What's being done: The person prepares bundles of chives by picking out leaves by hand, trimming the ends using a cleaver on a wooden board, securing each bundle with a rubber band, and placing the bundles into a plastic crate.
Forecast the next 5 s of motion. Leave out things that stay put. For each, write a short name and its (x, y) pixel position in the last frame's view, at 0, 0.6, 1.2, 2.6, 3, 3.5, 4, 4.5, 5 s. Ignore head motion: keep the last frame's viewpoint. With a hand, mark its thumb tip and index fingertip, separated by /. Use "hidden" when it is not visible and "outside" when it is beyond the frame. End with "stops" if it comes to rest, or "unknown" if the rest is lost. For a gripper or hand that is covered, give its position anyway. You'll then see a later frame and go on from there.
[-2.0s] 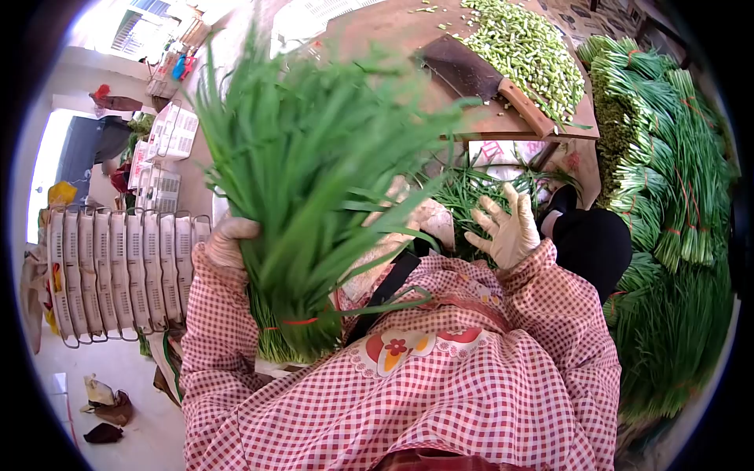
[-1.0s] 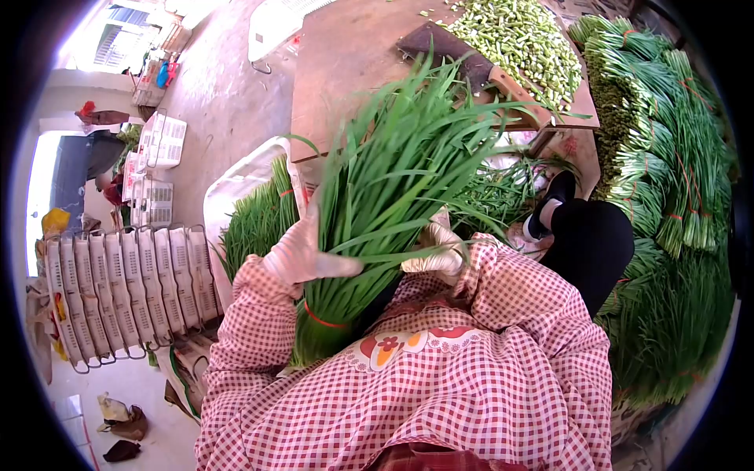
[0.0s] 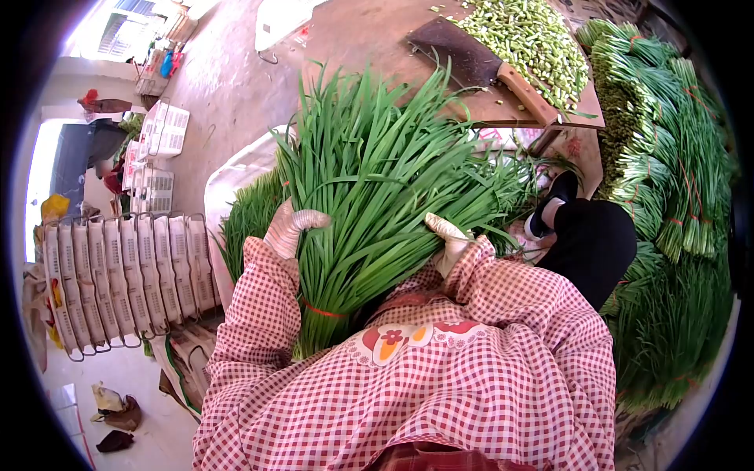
left hand: (324, 221)/(326, 190) (321, 227)/(325, 196) (334, 234)/(325, 210) (344, 226)/(338, 203) (344, 226)/(340, 203) (346, 234)/(359, 233) (363, 245)/(356, 232) (368, 249)/(355, 231) (371, 253)/(358, 232)
right hand: (424, 216)/(415, 217) (495, 212)/(510, 196) (376, 278)/(364, 232) (381, 279)/(385, 243) (382, 279)/(387, 254) (400, 254)/(392, 253) (402, 258)/(406, 236) (411, 238)/(413, 227) (391, 247)/(396, 244)

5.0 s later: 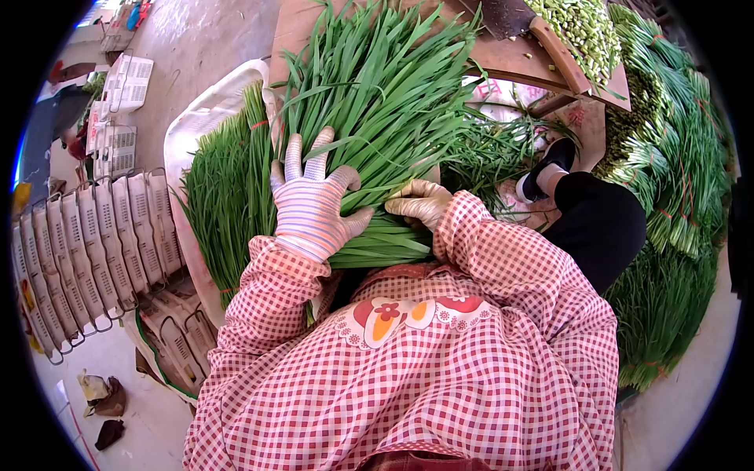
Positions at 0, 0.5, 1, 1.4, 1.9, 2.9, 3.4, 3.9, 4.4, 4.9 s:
bundle of green chives with red tie: (357, 155) (357, 155) (357, 155) (357, 152) (356, 147) (354, 147) (345, 150) (344, 155) (345, 159) (342, 163)
right hand: (381, 205)/(386, 201) (372, 207)/(378, 202) (378, 204)/(381, 202) (421, 173)/(431, 175) (445, 156)/(440, 149) (392, 170)/(403, 154) (373, 136)/(388, 135) (387, 145)/(394, 130) (410, 128)/(414, 121) (409, 103)/(408, 106)

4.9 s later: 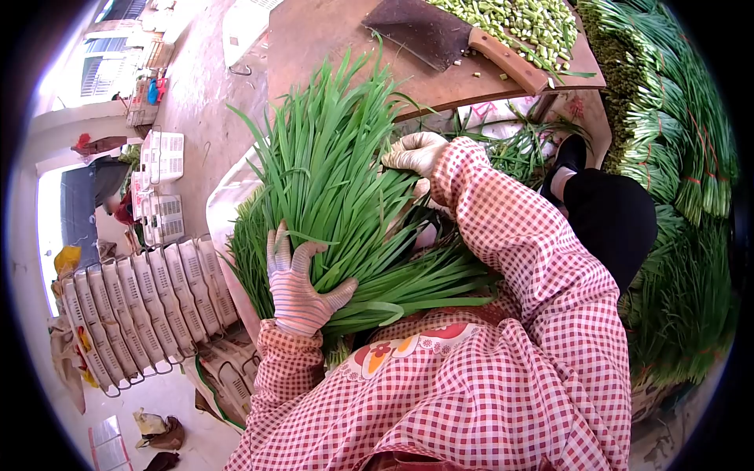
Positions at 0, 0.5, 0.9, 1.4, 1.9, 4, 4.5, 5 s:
bundle of green chives with red tie: (330, 226) (333, 224) (340, 218) (330, 222) (340, 222) (147, 162) (243, 139) (249, 142)
cleaver with wooden handle: (444, 33) (444, 33) (444, 33) (444, 33) (444, 33) (444, 33) (432, 35) (397, 11)
left hand: (348, 283)/(320, 247) (349, 279)/(323, 243) (351, 272)/(327, 236) (351, 272)/(329, 239) (365, 276)/(353, 249) (191, 151)/(144, 112) (325, 133)/(284, 66) (334, 119)/(295, 60)
right hand: (379, 160)/(383, 161) (395, 158)/(397, 158) (447, 164)/(451, 159) (464, 170)/(478, 171) (383, 147)/(388, 133) (454, 72)/(455, 25) (483, 71)/(487, 32) (419, 71)/(423, 42)

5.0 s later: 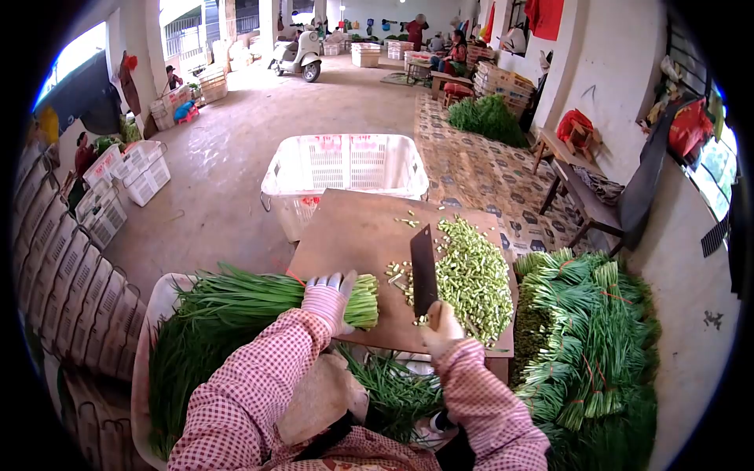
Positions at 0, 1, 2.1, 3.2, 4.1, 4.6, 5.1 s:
bundle of green chives with red tie: (280, 299) (291, 303) (309, 300) (295, 305) (294, 301) (297, 299) (298, 295)
cleaver with wooden handle: (424, 286) (430, 308) (428, 294) stops
left hand: (348, 329)/(350, 275) (369, 326)/(368, 271) (369, 329)/(372, 271) (366, 300)/(369, 283) (360, 324)/(375, 294) (364, 332)/(377, 285) (363, 330)/(377, 283)
right hand: (418, 331)/(426, 313) (424, 344)/(434, 327) (435, 338)/(440, 317) (378, 304)/(381, 290) (377, 316)/(381, 308) (371, 308)/(379, 306) (381, 308)/(386, 314)

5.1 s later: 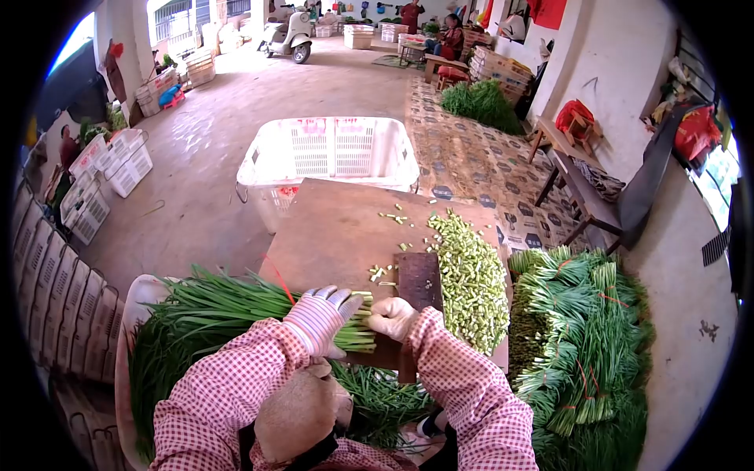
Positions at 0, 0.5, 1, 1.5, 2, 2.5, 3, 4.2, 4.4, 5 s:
bundle of green chives with red tie: (265, 311) (266, 317) (277, 318) (280, 314) (281, 319) (276, 306) (276, 307) (282, 304) (279, 304) (288, 305)
cleaver with wooden handle: (418, 294) (418, 294) (418, 294) (421, 300) (399, 316) (412, 314) (416, 336) (393, 315) (388, 312) (385, 303)
left hand: (341, 350)/(356, 297) (341, 351)/(354, 302) (342, 349)/(355, 295) (344, 348)/(351, 291) (348, 351)/(353, 292) (349, 342)/(346, 295) (349, 343)/(348, 299) (353, 339)/(355, 298) (351, 339)/(353, 300) (357, 336)/(359, 299)
right hand: (361, 324)/(367, 331) (397, 364)/(397, 357) (433, 346)/(442, 342) (411, 358)/(431, 317) (395, 392)/(406, 353) (411, 360)/(420, 345) (419, 378)/(427, 357) (402, 340)/(407, 316) (397, 337)/(401, 312) (390, 334)/(400, 316)

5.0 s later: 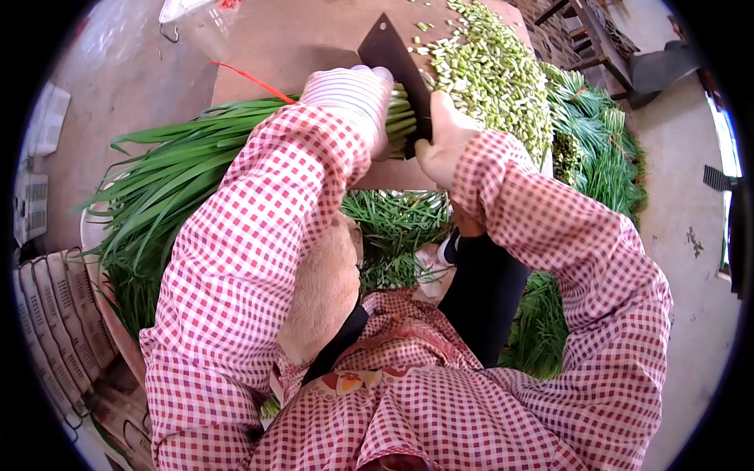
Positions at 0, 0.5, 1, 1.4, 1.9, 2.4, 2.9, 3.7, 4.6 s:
bundle of green chives with red tie: (253, 127) (248, 129) (253, 254) (248, 287) (215, 267) (236, 244) (233, 278) (244, 260) (278, 313)
cleaver with wooden handle: (409, 94) (424, 90) (432, 101) stops
left hand: (374, 148)/(367, 92) (369, 166)/(363, 94) (338, 336)/(328, 321) (225, 318)/(251, 261) (177, 305)/(207, 232) (232, 287)/(254, 222) (219, 288)/(244, 228) (183, 264)/(230, 221) (180, 273)/(218, 213)
right hand: (424, 140)/(434, 113) (441, 122)/(450, 97) (321, 298)/(296, 231) (330, 333)/(298, 252) (383, 344)/(364, 275) (375, 337)/(388, 310) (379, 342)/(384, 330) (393, 364)/(398, 357) (407, 372)/(413, 355)

